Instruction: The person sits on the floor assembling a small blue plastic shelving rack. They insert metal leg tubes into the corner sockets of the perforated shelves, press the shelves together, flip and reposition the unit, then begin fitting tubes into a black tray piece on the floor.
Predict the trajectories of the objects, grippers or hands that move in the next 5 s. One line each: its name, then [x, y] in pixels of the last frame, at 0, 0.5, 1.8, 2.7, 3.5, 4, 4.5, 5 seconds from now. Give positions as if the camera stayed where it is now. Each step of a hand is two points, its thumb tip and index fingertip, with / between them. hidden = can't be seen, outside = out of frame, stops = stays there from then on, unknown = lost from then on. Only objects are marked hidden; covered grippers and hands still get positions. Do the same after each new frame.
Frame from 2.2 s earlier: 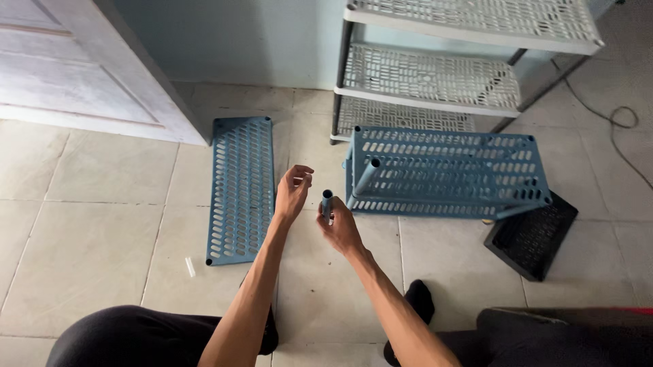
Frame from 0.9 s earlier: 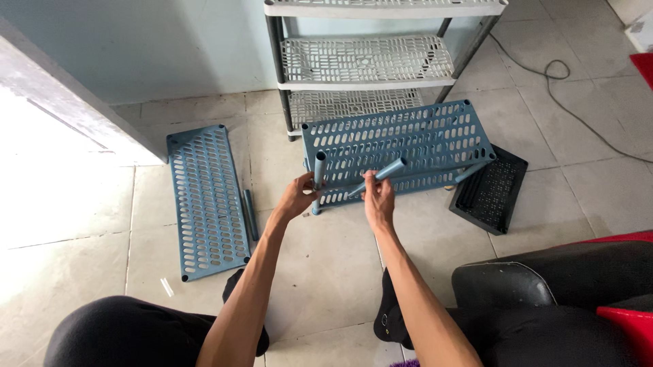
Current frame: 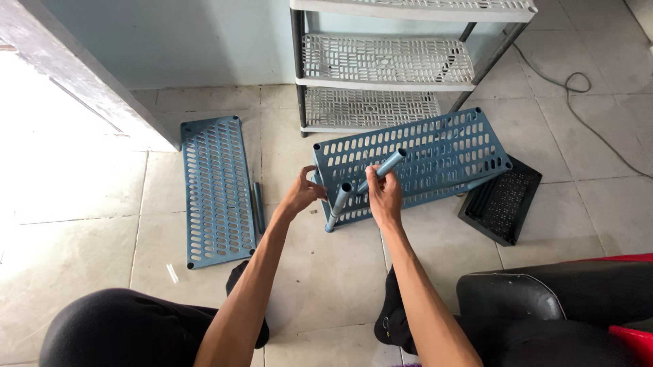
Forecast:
blue leg tube: [382, 170] [358, 151] [321, 125] [316, 129] stops
left hand: [325, 190]/[316, 168] [316, 174]/[310, 153] [270, 149]/[270, 137] [329, 115]/[318, 135] [329, 120]/[314, 140] [322, 115]/[316, 138] [332, 114]/[320, 126] [325, 112]/[318, 133]
right hand: [369, 169]/[370, 173] [342, 152]/[346, 152] [309, 131]/[313, 128] [367, 150]/[363, 142] stops

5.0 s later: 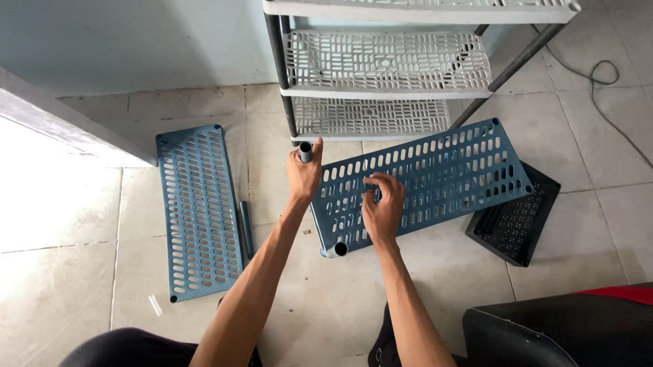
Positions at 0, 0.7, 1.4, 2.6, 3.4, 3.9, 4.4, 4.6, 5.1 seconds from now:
blue plastic shelving rack: [420, 185] [421, 189] [393, 178] [355, 171] [346, 158] [340, 164] stops
blue leg tube: [306, 158] [310, 157] [285, 126] [248, 96] [240, 74] stops
left hand: [319, 140]/[310, 166] [313, 195]/[290, 179] [288, 200]/[292, 182] [276, 200]/[270, 203] [279, 189]/[288, 183] [244, 215]/[255, 214] [184, 240]/[189, 235] [191, 247]/[197, 239] [219, 261]/[212, 248]
right hand: [370, 191]/[365, 183] [388, 205]/[385, 192] [384, 209]/[389, 189] [362, 215]/[368, 188] [348, 226]/[354, 192] [285, 233]/[277, 217] [232, 239]/[228, 226] [229, 237]/[228, 224] [229, 247]/[224, 230]

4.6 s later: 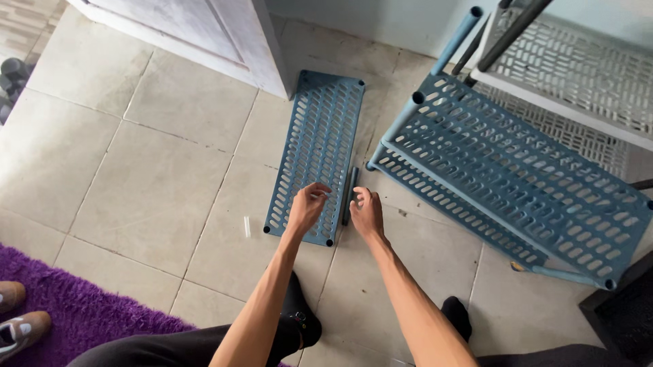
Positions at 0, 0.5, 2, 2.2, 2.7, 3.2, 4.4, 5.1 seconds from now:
blue plastic shelving rack: [510, 181] [510, 181] [510, 181] [510, 181] [510, 181] [510, 181] [484, 179] [488, 194]
blue leg tube: [455, 42] [455, 42] [455, 42] [455, 42] [455, 42] [455, 42] [448, 47] [466, 56]
blue leg tube: [351, 192] [352, 190] [407, 222] [429, 222] [525, 236] [612, 267] [592, 279] [621, 283]
left hand: [322, 197]/[329, 192] [334, 220]/[331, 205] [353, 214]/[358, 201] [399, 214]/[409, 210] [516, 231]/[527, 231] [534, 254]/[561, 238] [506, 244]/[525, 227] [581, 273]/[604, 251]
right hand: [353, 202]/[356, 189] [343, 210]/[347, 192] [402, 221]/[405, 228] [426, 226]/[427, 234] [524, 249]/[520, 248] [641, 268]/[619, 260] [618, 282]/[592, 283] [642, 291]/[622, 296]

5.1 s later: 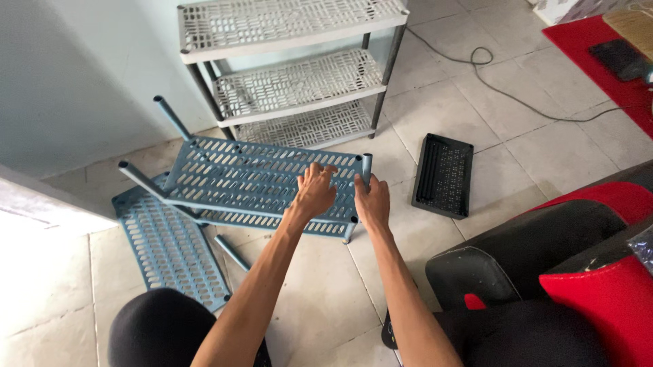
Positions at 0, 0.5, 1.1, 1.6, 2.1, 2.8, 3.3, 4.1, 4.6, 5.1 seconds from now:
blue plastic shelving rack: [265, 183] [264, 178] [265, 174] [265, 174] [265, 174] [265, 174] [265, 174] [265, 174] [266, 175] [264, 167]
blue leg tube: [172, 118] [175, 112] [175, 113] [175, 113] [175, 113] [175, 113] [175, 113] [175, 113] [171, 111] [163, 108]
blue leg tube: [365, 177] [378, 153] [365, 136] [365, 140] [361, 140] [358, 140] [363, 138] [360, 140] [360, 137] [356, 119]
left hand: [335, 189]/[334, 168] [332, 173]/[333, 156] [338, 167]/[337, 144] [336, 169]/[335, 145] [375, 137]/[368, 138] [368, 118]/[363, 142] [381, 127]/[366, 145] [373, 132]/[364, 135] [303, 191]/[298, 166] [292, 200]/[284, 171]
right hand: [354, 176]/[361, 185] [370, 145]/[373, 148] [353, 134]/[358, 135] [355, 138]/[357, 139] [404, 152]/[395, 145] [406, 158]/[397, 152] [387, 157]/[381, 151] [359, 174]/[361, 168] [345, 180]/[358, 160] [343, 166]/[354, 151]

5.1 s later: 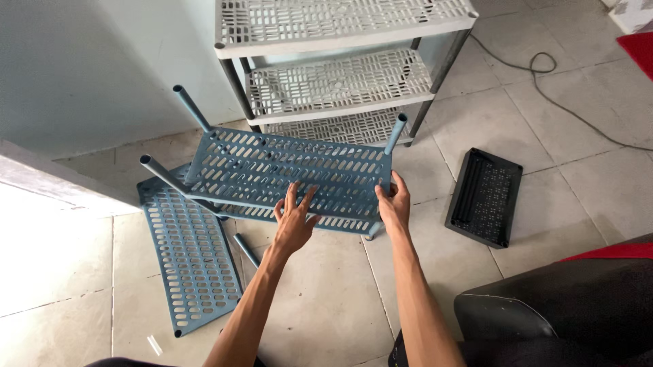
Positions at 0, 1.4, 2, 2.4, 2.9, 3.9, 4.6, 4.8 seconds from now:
blue leg tube: [247, 251] [227, 258] [235, 260] [227, 239] [320, 199] [401, 205] [390, 209] [392, 211]
left hand: [318, 219]/[313, 188] [180, 272]/[181, 260] [179, 271]/[180, 259] [189, 253]/[191, 240] [275, 217]/[279, 207] [349, 231]/[353, 215] stops
right hand: [376, 186]/[389, 171] [228, 269]/[225, 251] [241, 278]/[240, 256] [222, 262]/[225, 255] [306, 220]/[305, 213] [387, 199]/[389, 213] [378, 198]/[378, 210] [380, 198]/[379, 217]

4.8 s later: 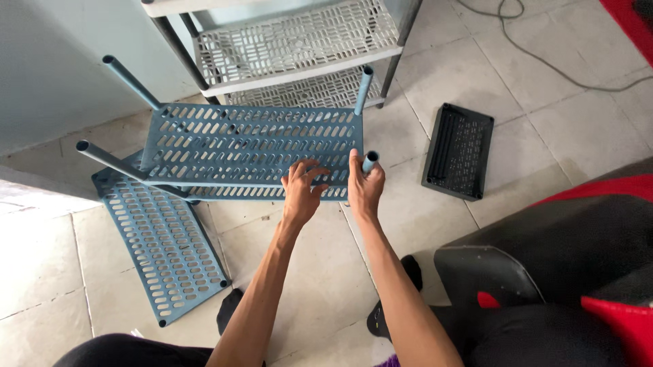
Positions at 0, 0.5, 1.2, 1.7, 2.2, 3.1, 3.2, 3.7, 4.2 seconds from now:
blue perforated shelf panel: [161, 242] [161, 242] [161, 242] [161, 242] [161, 242] [161, 242] [161, 242] [161, 242] [152, 231]
left hand: [326, 188]/[328, 173] [327, 190]/[327, 176] [327, 189]/[327, 174] [327, 188]/[327, 173] [325, 187]/[326, 172] [281, 188]/[284, 179] [264, 193]/[267, 184] [141, 250]/[144, 243] [119, 292]/[113, 281]
right hand: [354, 152]/[354, 172] [350, 157]/[363, 174] [349, 160]/[353, 174] [348, 156]/[360, 177] [346, 155]/[354, 172] [317, 204]/[326, 202] [298, 210]/[304, 203] [198, 255]/[196, 236] [183, 270]/[176, 239]

